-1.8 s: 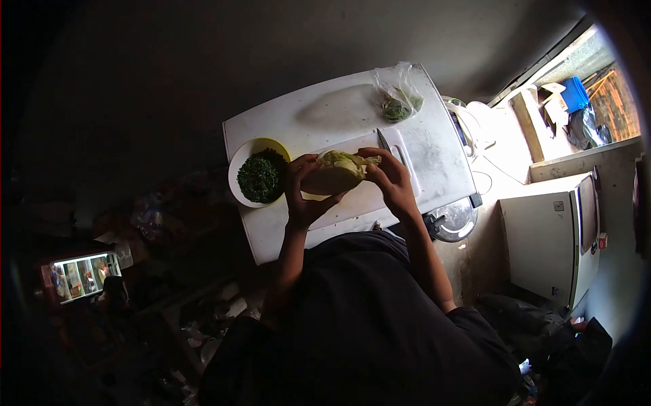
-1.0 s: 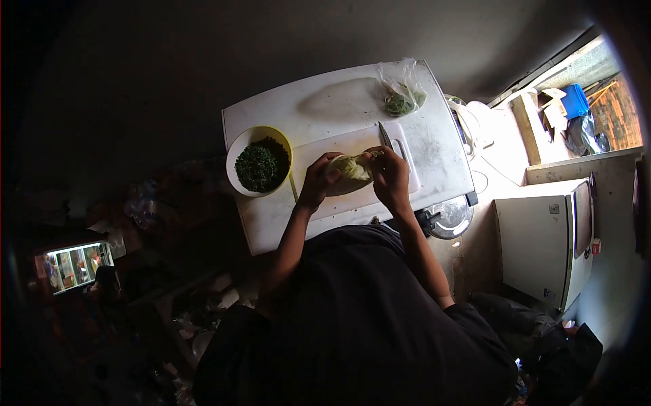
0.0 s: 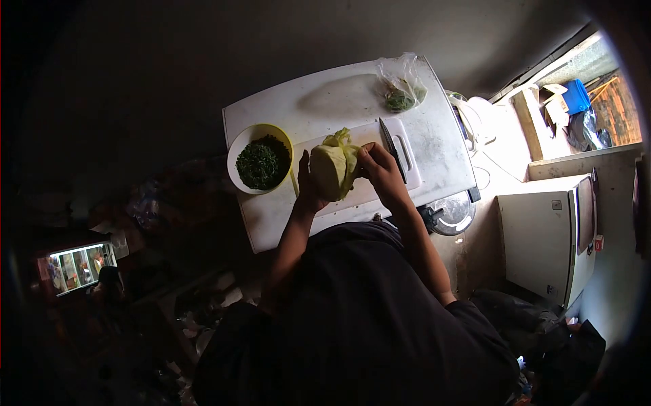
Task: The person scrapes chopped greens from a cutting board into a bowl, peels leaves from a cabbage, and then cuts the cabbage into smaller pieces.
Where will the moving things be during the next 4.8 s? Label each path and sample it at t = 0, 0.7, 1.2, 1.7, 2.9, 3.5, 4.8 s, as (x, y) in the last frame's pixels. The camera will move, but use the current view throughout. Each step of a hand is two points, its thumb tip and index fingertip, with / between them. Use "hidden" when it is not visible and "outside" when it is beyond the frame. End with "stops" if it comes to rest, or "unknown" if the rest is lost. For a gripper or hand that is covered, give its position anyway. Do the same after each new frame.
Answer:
pale green cabbage: (329, 171) (330, 161) (330, 161) (328, 163) (329, 161) (311, 159) (314, 162)
large outer cabbage leaf: (349, 157) (358, 164) (360, 156) (365, 159) (363, 162) (389, 151) (363, 161)
left hand: (302, 148)/(340, 144) (321, 153)/(331, 143) (314, 147)/(333, 143) (312, 148)/(333, 144) (333, 150)/(329, 147) (294, 146)/(319, 143) (306, 153)/(315, 149)
right hand: (361, 149)/(357, 154) (375, 139)/(372, 143) (368, 142)/(361, 145) (367, 144)/(362, 145) (371, 145)/(369, 142) (402, 139)/(393, 135) (382, 172)/(380, 163)

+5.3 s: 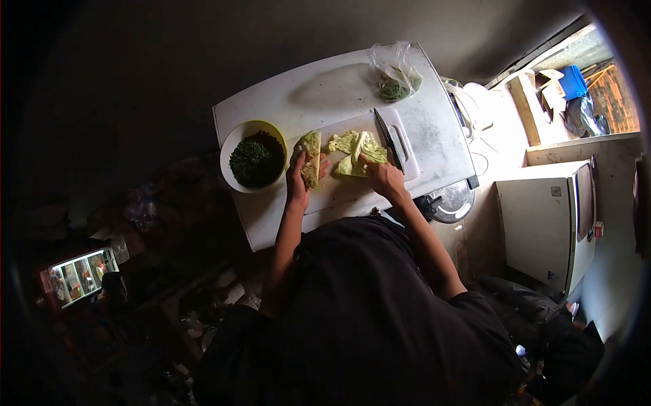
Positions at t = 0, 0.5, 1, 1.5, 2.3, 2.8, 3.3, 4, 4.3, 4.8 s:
pale green cabbage: (310, 158) (312, 158) (311, 160) (317, 151) (323, 161) (324, 169) (320, 164) (322, 156) (324, 160) (327, 164)
large outer cabbage leaf: (359, 153) (354, 153) (354, 123) (354, 93) stops
black-handled kitchen knife: (389, 139) (389, 139) (389, 139) (389, 139) (389, 139) (389, 139) (389, 139) (387, 134) (396, 150) (398, 187)
small cabbage leaf scrap: hidden hidden hidden hidden hidden (343, 176) (366, 134) hidden hidden hidden
left hand: (302, 150)/(312, 145) (304, 150)/(312, 146) (305, 152)/(313, 152) (308, 151)/(310, 148) (325, 159)/(310, 157) (330, 169)/(311, 165) (315, 159)/(314, 157) (337, 158)/(305, 151) (340, 166)/(302, 153) (337, 178)/(323, 145)
right hand: (371, 168)/(363, 154) (362, 158)/(365, 137) (364, 117)/(363, 104) (356, 97)/(354, 86) (345, 172)/(353, 173) (352, 175)/(353, 175) (368, 131)/(369, 130) (387, 148)/(393, 135) (390, 150)/(398, 142) (371, 166)/(381, 157)

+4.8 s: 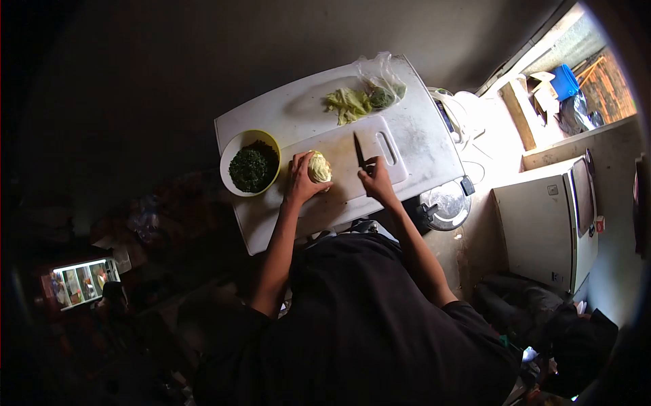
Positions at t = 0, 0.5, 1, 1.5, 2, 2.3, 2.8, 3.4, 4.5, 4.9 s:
black-handled kitchen knife: (361, 157) (378, 168) (362, 169) (352, 159) (343, 153) (342, 155) (344, 155) (339, 157) (352, 155) (354, 159)
left hand: (328, 181)/(313, 150) (339, 171)/(317, 148) (325, 159)/(318, 147) (326, 160)/(319, 148) (328, 160)/(318, 149) (328, 159)/(317, 149) (328, 160)/(317, 149) (328, 161)/(317, 149) (338, 166)/(313, 151) (307, 167)/(296, 160)
right hand: (360, 169)/(369, 160) (359, 192)/(358, 172) (358, 196)/(352, 175) (357, 194)/(350, 173) (356, 192)/(346, 169) (358, 196)/(347, 172) (358, 196)/(347, 172) (354, 193)/(343, 170) (362, 189)/(354, 164) (355, 187)/(351, 163)

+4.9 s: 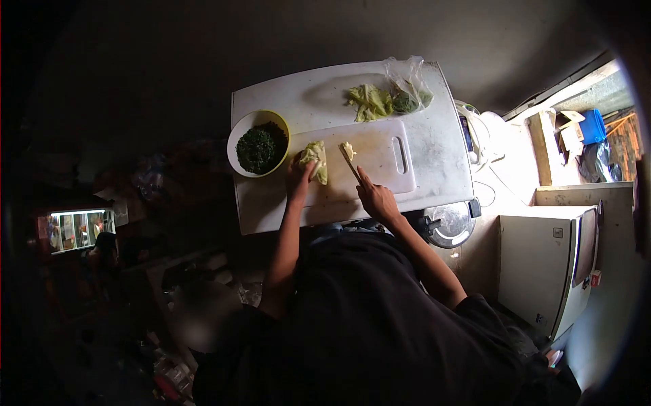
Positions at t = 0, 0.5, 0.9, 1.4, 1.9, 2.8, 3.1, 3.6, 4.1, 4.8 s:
pale green cabbage: (315, 161) (320, 166) (326, 160) stops
black-handled kitchen knife: (354, 170) (357, 165) (348, 165) (333, 177) stops
left hand: (314, 159)/(305, 149) (299, 156)/(318, 154) (325, 159)/(320, 145) (318, 159)/(314, 150) (319, 161)/(311, 146) (318, 163)/(310, 148) stops
right hand: (359, 188)/(360, 164) (360, 182)/(363, 163) (354, 187)/(357, 163) (339, 193)/(346, 191) (337, 194)/(344, 193) (334, 192)/(342, 192) (334, 193)/(343, 192) (335, 191)/(342, 191) (333, 184)/(341, 185) (333, 183)/(341, 183)

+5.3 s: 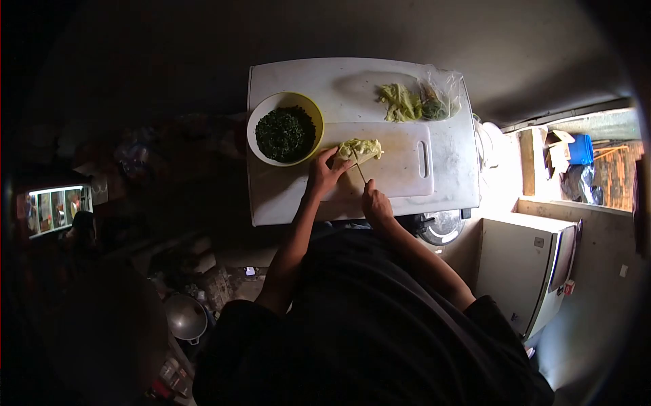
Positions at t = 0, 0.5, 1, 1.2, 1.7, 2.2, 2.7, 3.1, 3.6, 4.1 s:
pale green cabbage: (356, 152) (356, 154) (356, 153) (356, 152) (351, 153) (345, 157) (343, 160) (347, 170) (336, 167) (344, 164)
left hand: (351, 159)/(336, 146) (350, 159)/(334, 146) (351, 160)/(336, 146) (352, 158)/(337, 145) (352, 161)/(335, 149) (352, 160)/(335, 148) (351, 168)/(333, 149) (356, 182)/(342, 153) (338, 175)/(333, 154) (340, 173)/(343, 149)
right hand: (364, 188)/(370, 186) (368, 188)/(374, 188) (363, 179)/(368, 178) (366, 179)/(369, 179) (364, 180)/(367, 177) (371, 190)/(376, 191) (373, 193)/(379, 192) (372, 191)/(379, 191) (372, 190)/(379, 190) (374, 179)/(381, 177)

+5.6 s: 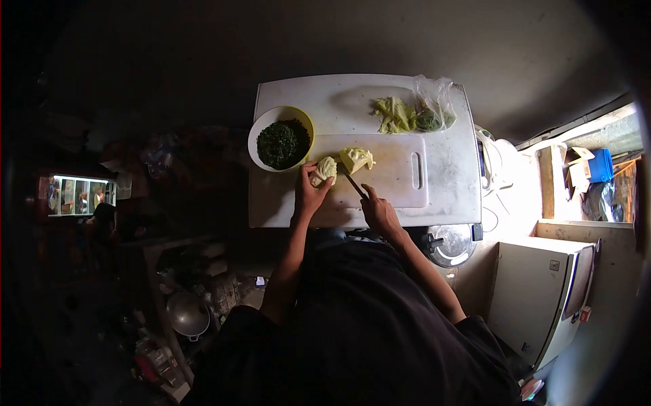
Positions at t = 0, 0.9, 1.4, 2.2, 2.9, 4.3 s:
pale green cabbage: (323, 172) (326, 175) (324, 174) (329, 179) (332, 172) (334, 159)
black-handled kitchen knife: (356, 187) (354, 185) (359, 186) (363, 178) (373, 166) (351, 113)
cut cabbage chunk: (356, 159) (356, 159) (356, 159) (358, 156) (367, 141) (363, 122)
left hand: (333, 178)/(318, 163) (336, 186)/(325, 166) (320, 188)/(334, 172) (337, 189)/(326, 166) (338, 179)/(329, 159) (339, 166)/(333, 143)
right hand: (363, 200)/(365, 184) (364, 198)/(368, 198) (369, 199)/(371, 198) (369, 187)/(377, 188) (377, 179)/(385, 181) (360, 129)/(367, 118)

